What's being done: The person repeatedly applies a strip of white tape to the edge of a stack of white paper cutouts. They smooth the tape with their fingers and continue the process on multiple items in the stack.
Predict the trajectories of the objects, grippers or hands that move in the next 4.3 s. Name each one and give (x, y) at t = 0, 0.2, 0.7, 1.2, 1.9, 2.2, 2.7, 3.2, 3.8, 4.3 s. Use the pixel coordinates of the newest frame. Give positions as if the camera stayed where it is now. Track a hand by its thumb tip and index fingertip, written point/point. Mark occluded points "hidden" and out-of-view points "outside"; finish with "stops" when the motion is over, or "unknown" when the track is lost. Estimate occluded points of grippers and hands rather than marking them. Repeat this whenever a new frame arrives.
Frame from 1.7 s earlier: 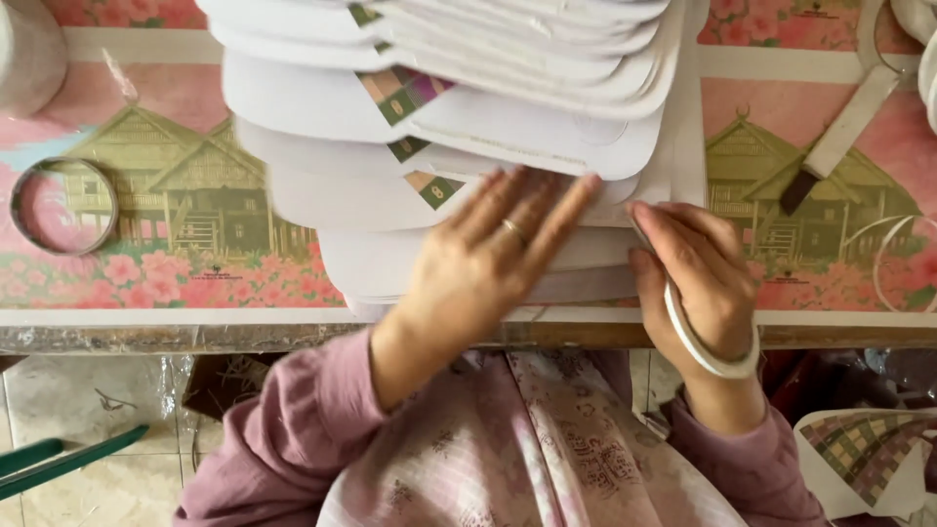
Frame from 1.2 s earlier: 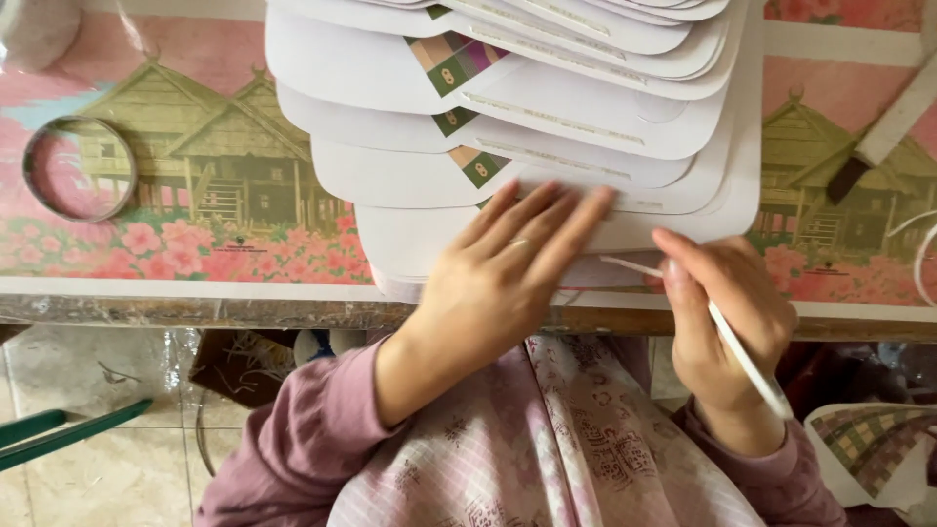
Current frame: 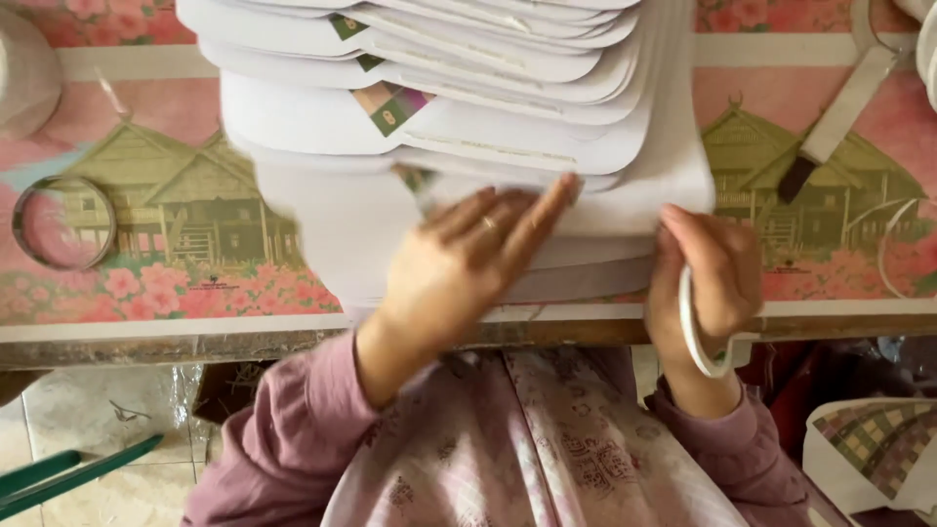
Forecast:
roll of white tape: (703, 322) (705, 326) (686, 329) (720, 322) (708, 324) (671, 365) (634, 322) (722, 315) (711, 304) (695, 329)
stack of white paper cutouts: (461, 139) (450, 145) (467, 155) (467, 155) (452, 144) (461, 152) (477, 158) (477, 158) (455, 140) (474, 150)
left hand: (507, 213)/(564, 178) (515, 220)/(567, 172) (484, 241)/(508, 197) (501, 277)/(528, 237) (491, 202)/(558, 161) (605, 257)/(638, 214) (478, 287)/(522, 250) (589, 285)/(637, 237) (519, 250)/(578, 195) (508, 236)/(530, 186)
right hand: (672, 218)/(676, 211) (645, 233)/(644, 197) (606, 249)/(590, 227) (647, 234)/(648, 218) (646, 229)/(650, 192) (603, 293)/(621, 283) (554, 245)/(564, 252) (660, 236)/(666, 250) (639, 236)/(659, 185) (626, 254)/(619, 266)

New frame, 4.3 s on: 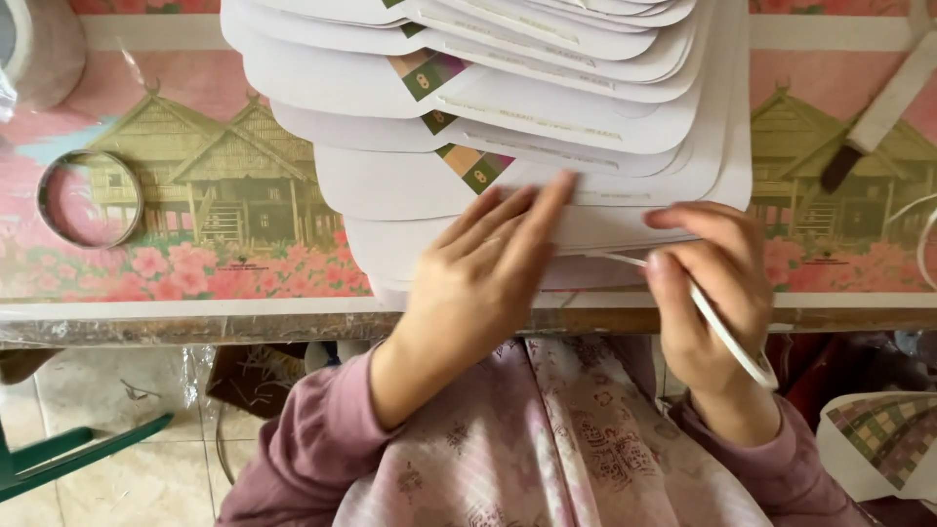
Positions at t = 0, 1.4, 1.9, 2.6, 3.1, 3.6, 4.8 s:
roll of white tape: (731, 334) (706, 296) (701, 327) (746, 334) (752, 339) (763, 347) (766, 347)
stack of white paper cutouts: (505, 139) (454, 143) (481, 147) (481, 147) (514, 153) (491, 149) (513, 167)
left hand: (536, 231)/(565, 179) (518, 227)/(571, 172) (502, 259)/(556, 209) (503, 288)/(535, 248) (581, 228)/(659, 202) (637, 284)/(642, 223) (625, 310)/(696, 263)
right hand: (660, 254)/(649, 265) (620, 230)/(633, 171) (629, 252)/(630, 255) (680, 233)/(689, 228) (742, 222)/(745, 222) (707, 242)/(713, 208) (689, 261)/(689, 254)

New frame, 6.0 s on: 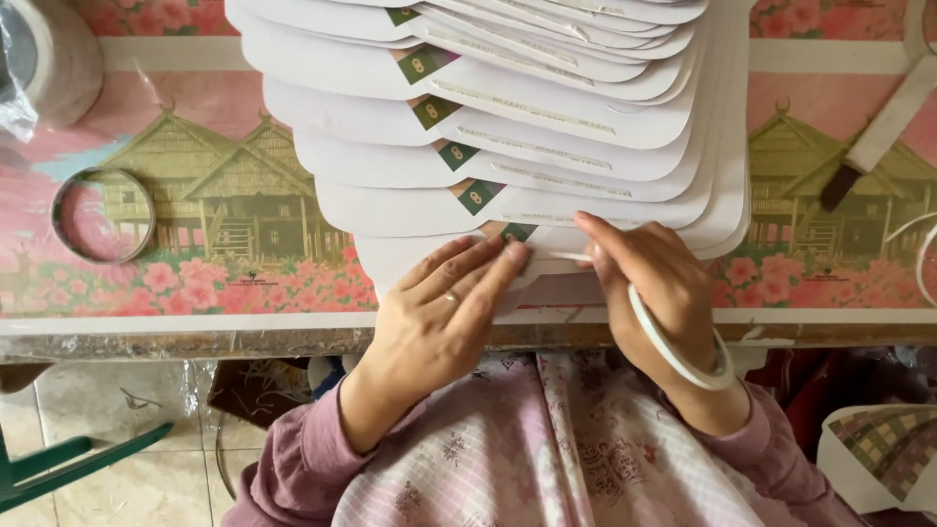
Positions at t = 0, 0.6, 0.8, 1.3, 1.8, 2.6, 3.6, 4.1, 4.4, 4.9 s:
roll of white tape: (681, 337) (754, 346) (744, 358) (719, 349) (667, 338) (785, 356) (702, 340) (757, 339) (809, 344) (740, 316)
stack of white paper cutouts: (509, 146) (509, 146) (507, 147) (478, 144) (511, 153) (506, 148) (505, 156) (505, 156) (514, 169) (494, 155)
left hand: (484, 288)/(519, 250) (643, 298)/(690, 254) (592, 249)/(650, 216) (617, 288)/(608, 216) (490, 297)/(535, 264) (626, 265)/(668, 223) (498, 278)/(506, 234) (550, 304)/(565, 255) (680, 279)/(735, 261) (560, 201)/(649, 195)
right hand: (599, 247)/(582, 217) (663, 249)/(667, 238) (711, 251)/(730, 239) (660, 245)/(668, 219) (595, 247)/(579, 220) (752, 251)/(768, 242) (616, 256)/(604, 225) (681, 245)/(682, 239) (682, 241)/(699, 232) (665, 212)/(674, 200)

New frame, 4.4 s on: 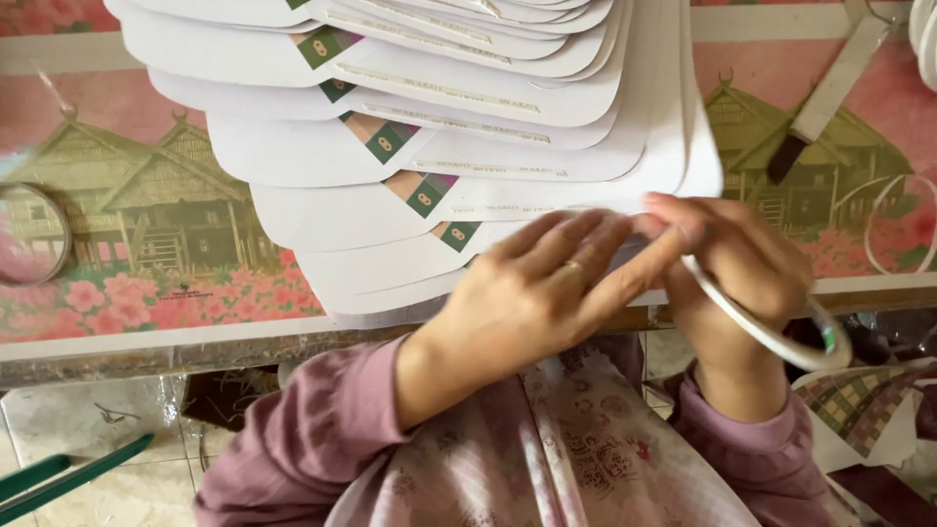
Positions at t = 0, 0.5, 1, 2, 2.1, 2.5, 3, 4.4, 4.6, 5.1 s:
roll of white tape: (767, 315) (698, 290) (682, 341) (693, 312) (700, 316) (685, 295) (692, 383) (696, 305) (717, 302) (727, 341)
stack of white paper cutouts: (447, 146) (431, 133) (434, 143) (435, 156) (435, 156) (432, 135) (456, 144) (454, 138) (448, 145) (459, 156)
left hand: (636, 254)/(682, 234) (510, 179)/(593, 167) (602, 286)/(584, 204) (525, 295)/(588, 234) (592, 267)/(639, 225) (519, 171)/(573, 145) (576, 250)/(617, 204) (472, 180)/(539, 148) (530, 241)/(585, 196) (492, 256)/(548, 206)
right hand: (637, 214)/(654, 204) (619, 185)/(627, 171) (601, 251)/(599, 245) (618, 218)/(612, 204) (623, 221)/(613, 206) (624, 212)/(629, 169) (644, 296)/(621, 293) (651, 208)/(648, 206) (643, 235)/(653, 176) (655, 267)/(638, 241)

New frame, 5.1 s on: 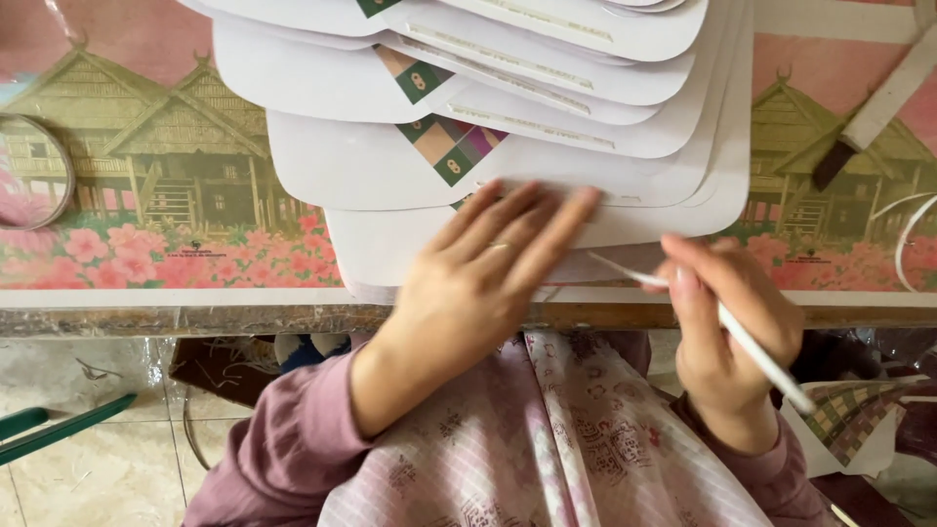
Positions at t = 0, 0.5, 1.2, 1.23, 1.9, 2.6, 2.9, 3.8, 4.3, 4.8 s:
roll of white tape: (761, 356) (782, 330) (744, 336) (738, 339) (747, 362) (739, 333) (802, 349) (718, 361) (716, 420) (714, 333)
stack of white paper cutouts: (498, 129) (498, 129) (521, 126) (516, 125) (519, 136) (519, 136) (523, 143) (495, 141) (482, 142) (510, 148)
left hand: (515, 244)/(587, 196) (497, 278)/(549, 244) (581, 230)/(636, 199) (555, 207)/(624, 180) (548, 247)/(618, 207) (561, 299)/(602, 249) (685, 290)/(745, 260) (591, 262)/(624, 213) (591, 257)/(641, 217) (514, 304)/(572, 277)
right hand: (689, 271)/(673, 242) (709, 232)/(725, 218) (712, 239)/(719, 227) (702, 235)/(707, 222) (680, 273)/(666, 245) (681, 234)/(679, 227) (730, 240)/(735, 244) (652, 280)/(653, 267) (639, 338)/(640, 344) (635, 256)/(628, 222)

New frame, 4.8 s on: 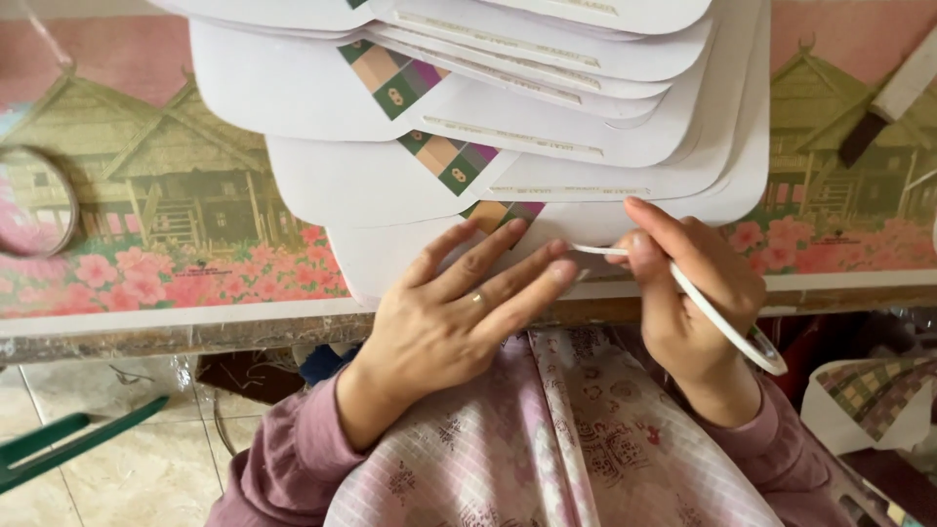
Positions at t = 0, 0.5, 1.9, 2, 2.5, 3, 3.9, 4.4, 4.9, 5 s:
roll of white tape: (728, 319) (777, 306) (751, 331) (717, 327) (787, 307) (786, 327) (764, 337) (807, 313) (883, 331) (831, 336)
stack of white paper cutouts: (505, 129) (505, 129) (505, 129) (505, 129) (505, 129) (509, 143) (503, 142) (503, 142) (490, 148) (486, 148)
left hand: (512, 298)/(572, 267) (501, 272)/(555, 244) (497, 245)/(554, 192) (483, 273)/(506, 226) (558, 284)/(575, 257) (610, 230)/(677, 198) (512, 245)/(543, 203) (474, 270)/(546, 240) (682, 246)/(744, 255) (577, 226)/(663, 208)
right hand: (640, 240)/(631, 204) (702, 220)/(715, 207) (673, 244)/(661, 214) (638, 238)/(625, 214) (699, 214)/(710, 211) (752, 226)/(766, 222) (686, 250)/(671, 230) (727, 217)/(737, 203) (787, 203)/(791, 209) (789, 230)/(821, 220)

